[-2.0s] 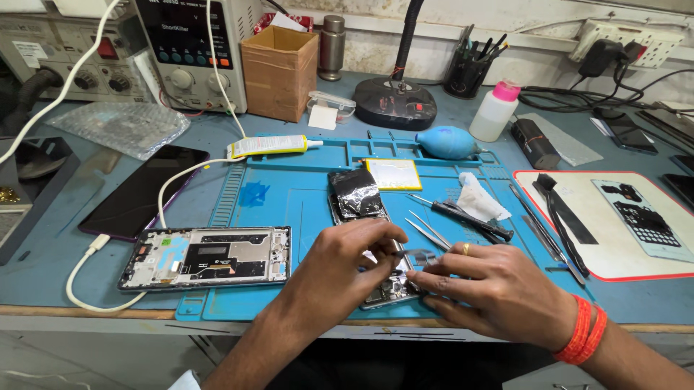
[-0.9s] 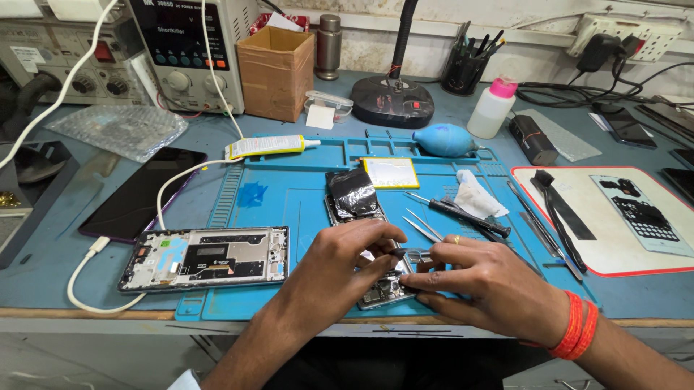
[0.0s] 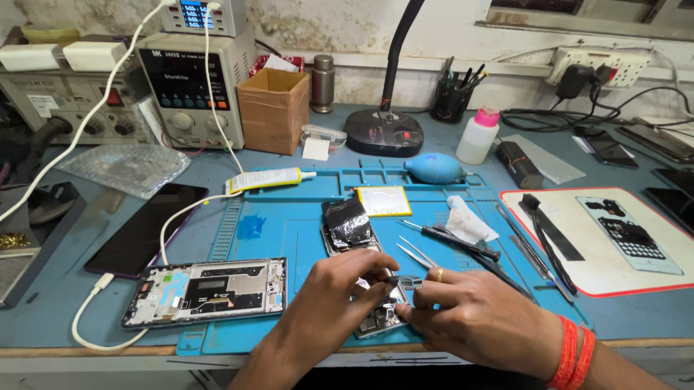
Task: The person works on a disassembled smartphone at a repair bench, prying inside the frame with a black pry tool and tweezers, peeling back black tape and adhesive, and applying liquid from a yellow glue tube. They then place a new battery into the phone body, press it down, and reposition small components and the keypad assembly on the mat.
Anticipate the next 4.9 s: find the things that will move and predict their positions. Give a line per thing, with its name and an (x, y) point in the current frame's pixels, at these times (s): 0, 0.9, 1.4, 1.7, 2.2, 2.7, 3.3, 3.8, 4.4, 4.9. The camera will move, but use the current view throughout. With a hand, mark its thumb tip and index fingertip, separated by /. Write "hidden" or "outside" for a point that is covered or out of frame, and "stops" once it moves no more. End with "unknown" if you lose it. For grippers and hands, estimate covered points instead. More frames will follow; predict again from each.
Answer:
opened phone body with black foil: (360, 265) (386, 255) (402, 259) (396, 264) (387, 267) (395, 286) (378, 263) (348, 255) (340, 261) (328, 267)
black flex ribbon cable: (396, 282) (415, 263) (420, 278) (428, 299) (442, 284) (460, 256) (403, 252) (364, 247) (346, 256) (329, 259)
left hand: (390, 288)/(393, 270) (412, 264)/(413, 243) (411, 263)/(415, 245) (341, 311)/(335, 237) (298, 320)/(292, 250) (302, 297)/(302, 244) (364, 297)/(371, 231) (316, 232)/(321, 230) (297, 236)/(304, 221) (290, 236)/(297, 221)
right hand: (420, 340)/(398, 316) (441, 343)/(442, 320) (438, 339)/(454, 283) (388, 347)/(429, 230) (414, 328)/(432, 234) (450, 309)/(428, 240) (395, 258)/(379, 203) (367, 245)/(372, 231) (355, 258)/(336, 242) (334, 266)/(318, 253)

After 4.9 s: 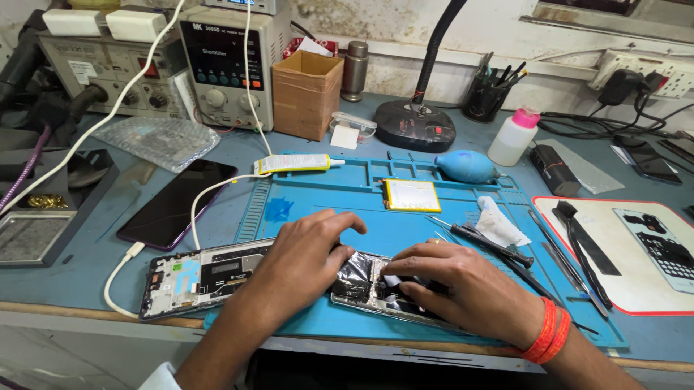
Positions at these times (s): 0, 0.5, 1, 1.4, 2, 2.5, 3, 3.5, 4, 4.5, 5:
opened phone body with black foil: (396, 292) (392, 316) (391, 317) (390, 314) (383, 314) (373, 307) (382, 307) (383, 307) (381, 310) (387, 305) (389, 304)
black flex ribbon cable: (397, 283) (392, 309) (388, 312) (387, 311) hidden hidden (380, 298) (382, 299) (386, 298) (390, 298) (398, 295)
left hand: (349, 248)/(358, 230) (341, 265)/(352, 246) (340, 267)/(351, 247) (337, 264)/(350, 246) (338, 265)/(351, 245) (336, 261)/(348, 242) (333, 260)/(344, 247) (330, 259)/(342, 244) (330, 258)/(342, 243) (339, 268)/(345, 245) (354, 343)/(361, 270)
right hand: (404, 292)/(383, 273) (402, 317)/(371, 299) (398, 318)/(366, 300) (401, 318)/(365, 300) (391, 328)/(368, 312) (383, 333)/(371, 318) (390, 297)/(364, 285) (398, 299)/(358, 285) (378, 301)/(358, 286) (457, 265)/(418, 243) (478, 308)/(437, 295)

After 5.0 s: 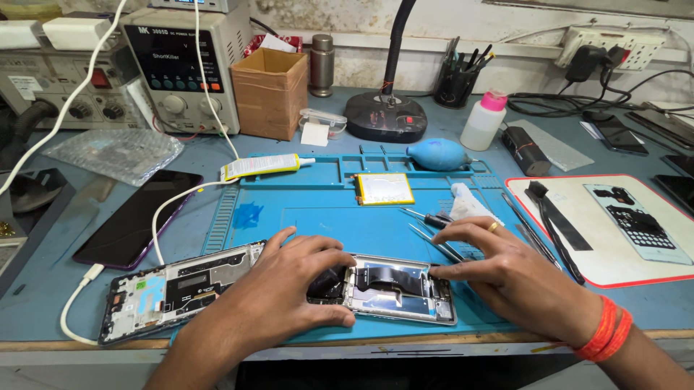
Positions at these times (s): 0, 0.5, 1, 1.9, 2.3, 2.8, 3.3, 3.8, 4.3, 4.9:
opened phone body with black foil: (385, 288) (385, 291) (383, 290) (392, 271) (390, 270) (379, 267) (374, 269) (372, 269) (372, 268) (365, 267)
black flex ribbon cable: (393, 278) (394, 281) (394, 280) (376, 265) stops
black pry tool: hidden hidden hidden (512, 251) (568, 217) (519, 210) (413, 240) (406, 244) stops
black precision screwdriver: (445, 224) (445, 224) (445, 224) (463, 228) (444, 223) stops
left hand: (354, 329)/(355, 258) (352, 326)/(353, 263) (349, 323)/(349, 255) (360, 266)/(352, 213) (349, 262)/(347, 203) (341, 249)/(345, 207) (347, 242)/(346, 211) (345, 248)/(350, 222) (347, 243)/(349, 227) (348, 239)/(348, 225)
right hand: (471, 283)/(431, 275) (471, 301)/(432, 283) (486, 314)/(440, 301) (504, 254)/(510, 230) (575, 200)/(579, 169) (497, 223)/(490, 212) (401, 249)/(394, 234) (396, 252)/(388, 244) (391, 252)/(382, 242) (387, 253)/(379, 242)

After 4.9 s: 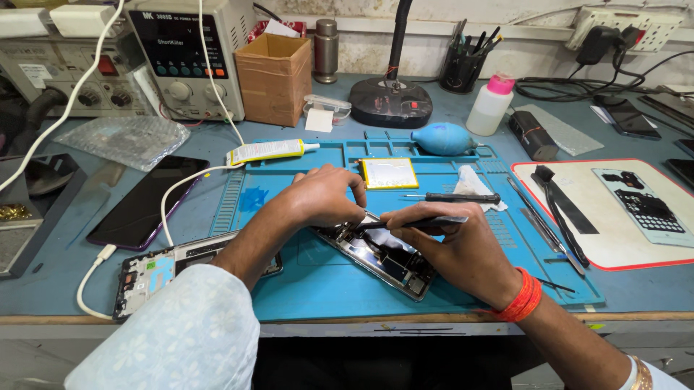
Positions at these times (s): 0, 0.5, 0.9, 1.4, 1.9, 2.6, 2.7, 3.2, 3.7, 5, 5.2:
black pry tool: (413, 223) (408, 218) (449, 201) (421, 216) (421, 217) (433, 212) (431, 212) (432, 211) (420, 217) (423, 199) (415, 201)
left hand: (358, 223)/(358, 209) (355, 228)/(359, 209) (357, 228)/(363, 202) (360, 220)/(367, 201) (363, 223)/(367, 212) (363, 221)/(369, 210) (362, 221)/(367, 211) (363, 221)/(369, 213) (364, 222)/(371, 212) (361, 226)/(374, 232) (362, 227)/(374, 233)
right hand: (397, 233)/(389, 223) (395, 231)/(385, 219) (438, 221)/(432, 210) (416, 240)/(414, 231) (414, 239)/(414, 231) (428, 236)/(426, 225) (426, 234)/(424, 225) (426, 234)/(422, 224) (416, 237)/(412, 230) (420, 221)/(409, 219) (413, 224)/(406, 228)

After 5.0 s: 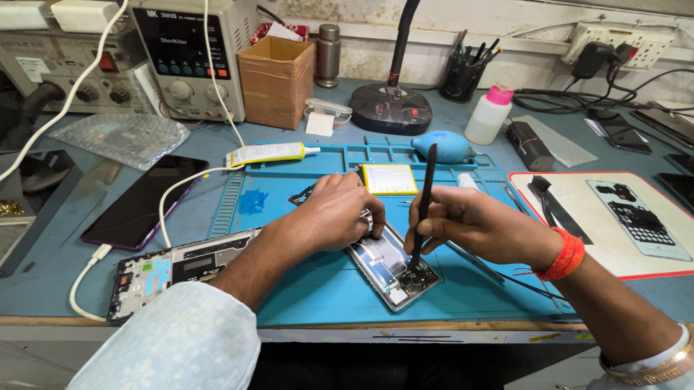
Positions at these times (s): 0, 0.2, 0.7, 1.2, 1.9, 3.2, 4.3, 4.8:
black pry tool: (424, 206) (416, 208) (423, 202) (411, 208) (440, 225) (439, 214) (446, 210) (431, 209)
left hand: (361, 231)/(374, 237) (362, 232)/(373, 238) (363, 225)/(377, 217) stops
right hand: (421, 228)/(410, 226) (414, 230)/(407, 234) (423, 217)/(410, 218) (402, 225)/(389, 220) (426, 243)/(407, 238) (428, 240)/(422, 228) (437, 234)/(432, 223) (425, 234)/(420, 226)

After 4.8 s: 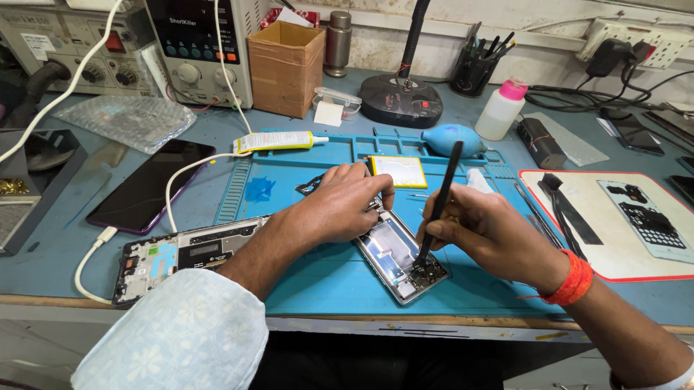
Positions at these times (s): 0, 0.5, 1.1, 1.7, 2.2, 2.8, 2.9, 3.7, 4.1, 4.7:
black pry tool: (439, 204) (434, 199) (437, 202) (438, 195) (464, 272) (439, 238) (451, 245) (477, 267) (484, 272) (474, 262)
right hand: (432, 229)/(427, 221) (426, 227)/(423, 219) (429, 227)/(426, 219) (425, 221)/(420, 209) (445, 273)/(418, 256) (429, 249)/(402, 234) (433, 253)/(406, 239) (447, 274)/(428, 261) (452, 281)/(430, 267) (446, 273)/(426, 257)

